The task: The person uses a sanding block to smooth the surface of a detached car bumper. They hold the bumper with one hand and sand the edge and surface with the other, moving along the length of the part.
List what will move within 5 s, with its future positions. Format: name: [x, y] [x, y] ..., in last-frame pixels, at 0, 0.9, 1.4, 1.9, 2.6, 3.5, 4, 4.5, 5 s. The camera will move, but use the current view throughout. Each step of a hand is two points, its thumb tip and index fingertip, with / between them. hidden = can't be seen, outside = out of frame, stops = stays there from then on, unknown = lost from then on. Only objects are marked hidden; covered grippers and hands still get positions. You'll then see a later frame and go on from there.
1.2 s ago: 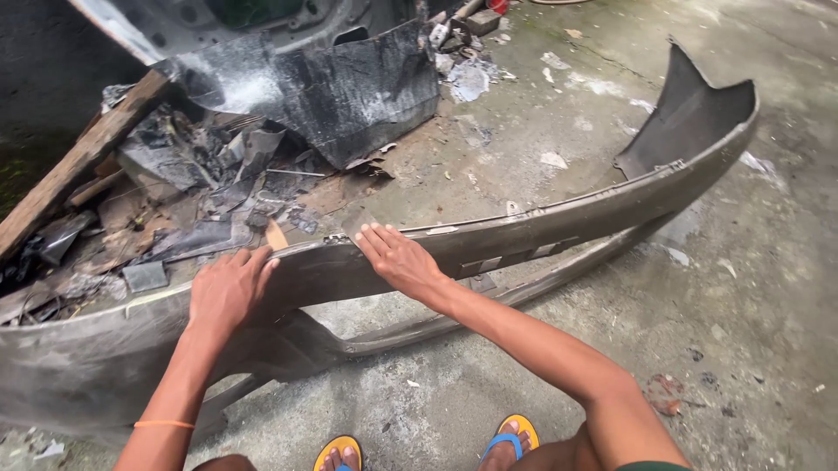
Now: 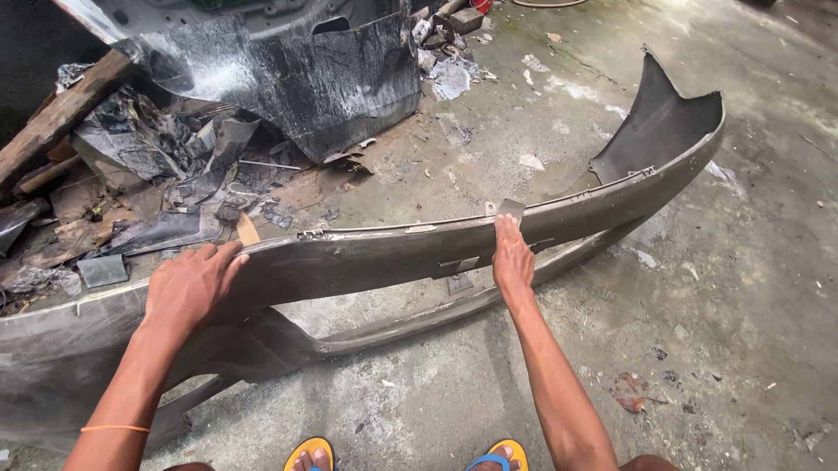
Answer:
small gray sandpaper piece: [511, 215] [484, 218] [464, 219] [450, 222] [396, 233] [397, 252] [412, 278] [410, 280] [414, 244]
right hand: [517, 249]/[503, 215] [495, 254]/[475, 219] [476, 250]/[457, 223] [453, 260]/[437, 232] [399, 267]/[382, 241] [412, 270]/[399, 250] [408, 291]/[413, 270] [417, 273]/[416, 272] [409, 247]/[411, 242]

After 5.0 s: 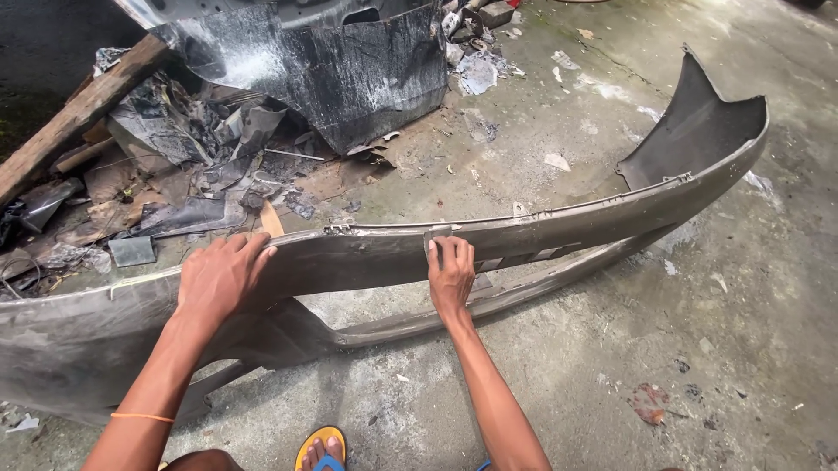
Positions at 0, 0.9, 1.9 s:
right hand: [433, 246]/[435, 241] [458, 277]/[439, 240] [423, 281]/[431, 246]

